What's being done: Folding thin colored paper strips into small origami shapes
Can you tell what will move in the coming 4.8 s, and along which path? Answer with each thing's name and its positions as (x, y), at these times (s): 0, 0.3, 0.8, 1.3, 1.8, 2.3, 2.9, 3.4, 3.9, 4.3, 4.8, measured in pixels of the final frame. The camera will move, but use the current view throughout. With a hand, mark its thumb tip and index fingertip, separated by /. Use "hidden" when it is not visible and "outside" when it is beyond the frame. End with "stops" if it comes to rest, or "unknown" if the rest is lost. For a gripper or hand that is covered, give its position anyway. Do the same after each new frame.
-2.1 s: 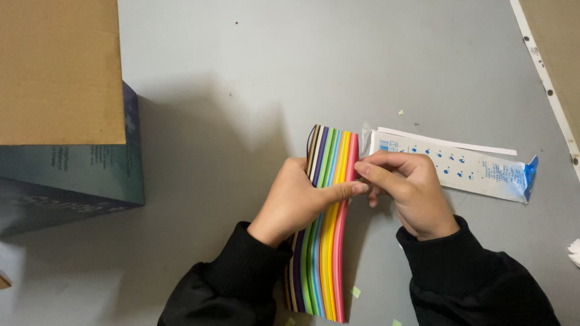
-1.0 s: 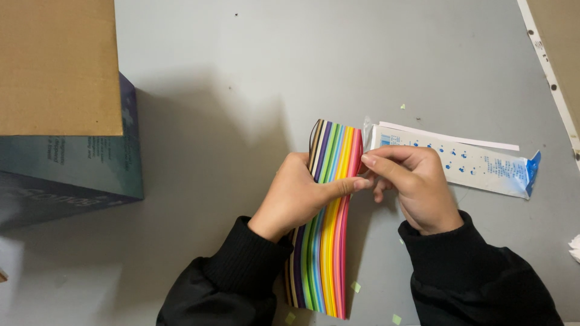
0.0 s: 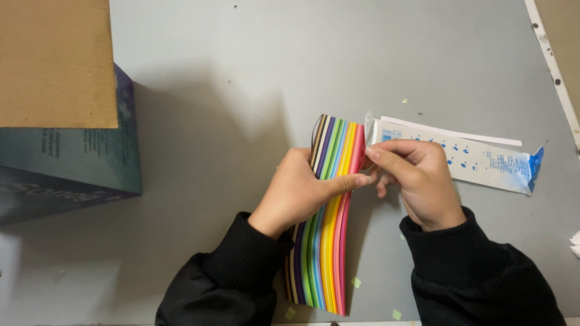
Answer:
bundle of multicolored paper strips: (324, 214) (323, 214) (324, 216) (327, 221) (249, 170) (303, 194) (319, 206) (297, 203) (277, 185) stops
red paper strip: (348, 215) (350, 215) (403, 220) (438, 175) (434, 204) (358, 208) (391, 178) (379, 213) (369, 204) (358, 191) (304, 156)
left hand: (371, 174)/(336, 168) (369, 176)/(335, 169) (367, 178)/(334, 173) (369, 194)/(332, 196) (251, 113)/(250, 100) (342, 147)/(316, 146) (350, 177)/(333, 174) (324, 141)/(286, 133) (281, 124)/(248, 73) (374, 169)/(386, 168) (364, 145)/(365, 143)
right hand: (369, 151)/(364, 158) (373, 151)/(365, 156) (388, 146)/(385, 160) (415, 134)/(426, 154) (433, 117)/(424, 139) (384, 152)/(374, 146) (390, 159)/(377, 142) (369, 157)/(367, 131) (384, 151)/(377, 143) (375, 152)/(376, 159) (376, 153)/(369, 152)

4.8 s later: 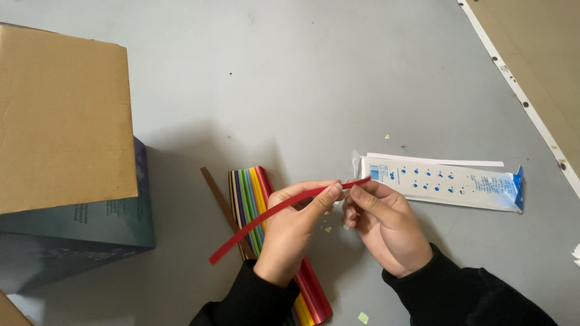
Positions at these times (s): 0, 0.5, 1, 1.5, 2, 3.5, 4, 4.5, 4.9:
red paper strip: (290, 202) (315, 196) (329, 180) (335, 192) (345, 197) (354, 192) (356, 193) (366, 192) (376, 188)
left hand: (339, 188)/(342, 186) (341, 193)/(353, 202) (335, 186)/(348, 197) (330, 184)/(339, 198) (338, 194)/(343, 213) (331, 186)/(332, 182) (329, 183)/(329, 178) (340, 196)/(339, 192) (335, 196)/(339, 206)
right hand: (355, 192)/(348, 192) (371, 189)/(352, 190) (364, 190)/(359, 199) (351, 199)/(345, 196) (349, 199)/(346, 195) (345, 195)/(339, 191) (346, 197)/(344, 190) (349, 199)/(350, 192) (344, 201)/(347, 193)

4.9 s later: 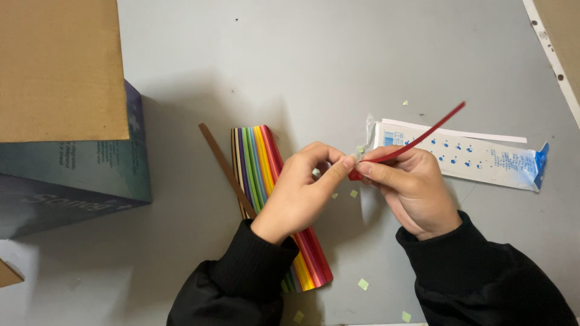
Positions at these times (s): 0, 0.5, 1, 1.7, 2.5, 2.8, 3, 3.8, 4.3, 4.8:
red paper strip: (394, 154) (395, 152) (392, 142) (384, 142) (361, 157) (348, 147) (343, 143) stops
left hand: (350, 160)/(352, 171) (359, 181)/(353, 176) (359, 172)/(361, 178) (363, 186)/(364, 181) (361, 176)/(362, 170) (351, 162)/(350, 158) (350, 152)/(347, 151) (344, 148)/(343, 161) stops
right hand: (358, 167)/(361, 159) (364, 167)/(365, 159) (370, 161)/(369, 155) (372, 163)/(370, 153) (370, 157)/(368, 145) (361, 163)/(359, 152) (357, 165)/(354, 154) (352, 173)/(350, 163) (353, 176)/(348, 171) (352, 175)/(349, 169)

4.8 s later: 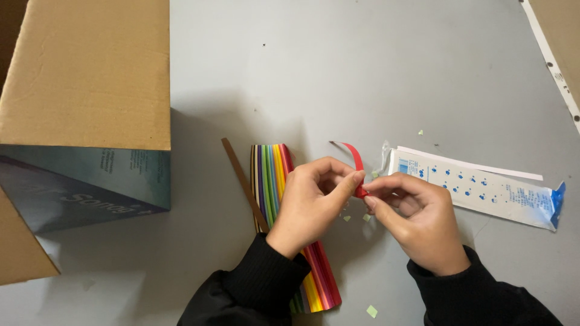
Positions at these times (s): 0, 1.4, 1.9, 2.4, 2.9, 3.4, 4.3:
red paper strip: (360, 170) (364, 168) (369, 170) (359, 168) (358, 167) (362, 173) (374, 178)
left hand: (363, 174)/(359, 185) (362, 188)/(364, 163) (365, 191)/(368, 162) (366, 174)/(369, 183) (364, 173)/(371, 179) (369, 180)/(371, 189) (368, 183)/(378, 192)
right hand: (367, 200)/(364, 193) (369, 196)/(372, 183) (373, 191)/(373, 184) (369, 194)/(366, 189) (372, 194)/(369, 189) (383, 193)/(377, 183) (377, 200)/(382, 196)

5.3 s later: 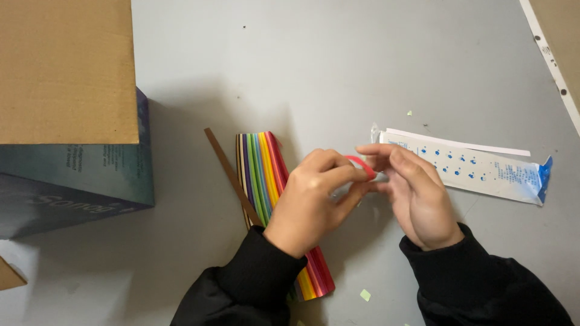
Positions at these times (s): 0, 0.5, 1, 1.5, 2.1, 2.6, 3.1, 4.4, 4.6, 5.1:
red paper strip: (365, 168) (368, 185) (375, 197) (376, 203) (358, 166) (365, 166) (360, 170) stops
left hand: (366, 180)/(368, 179) (348, 167)/(357, 163) (357, 167)/(361, 162) (361, 171)/(367, 162) (356, 167)/(360, 162) (363, 167)/(366, 162) (356, 166)/(361, 166) (354, 161)/(360, 163) (351, 155)/(357, 163) (354, 159)/(363, 160)
right hand: (395, 153)/(360, 151) (398, 153)/(390, 201) (364, 183)/(369, 172) (361, 182)/(351, 176) (366, 170)/(361, 169) (365, 168)/(363, 168) (367, 172)/(362, 174) (363, 174)/(360, 178) (361, 175)/(358, 176) (365, 172)/(364, 173)

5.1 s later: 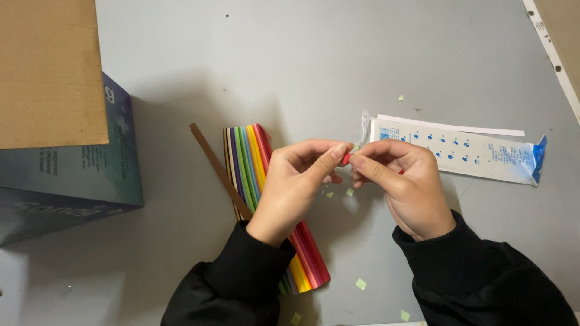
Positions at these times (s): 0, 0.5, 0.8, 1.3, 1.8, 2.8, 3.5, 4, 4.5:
red paper strip: (347, 158) (350, 163) (391, 167) (356, 157) (355, 158) (350, 158) (353, 162) (356, 155) (354, 160)
left hand: (342, 148)/(352, 149) (342, 154)/(353, 156) (351, 160)/(366, 153) (350, 159)/(355, 150) (348, 159)/(355, 153) (340, 146)/(347, 149) (347, 156)/(353, 144) (349, 154)/(354, 146) (348, 158)/(356, 155)
right hand: (355, 161)/(354, 162) (354, 165)/(355, 171) (357, 162)/(368, 164) (363, 159)/(362, 153) (362, 159)/(361, 154) (356, 160)/(355, 157) (359, 163)/(362, 160) (361, 157)/(359, 151) (359, 161)/(358, 156)

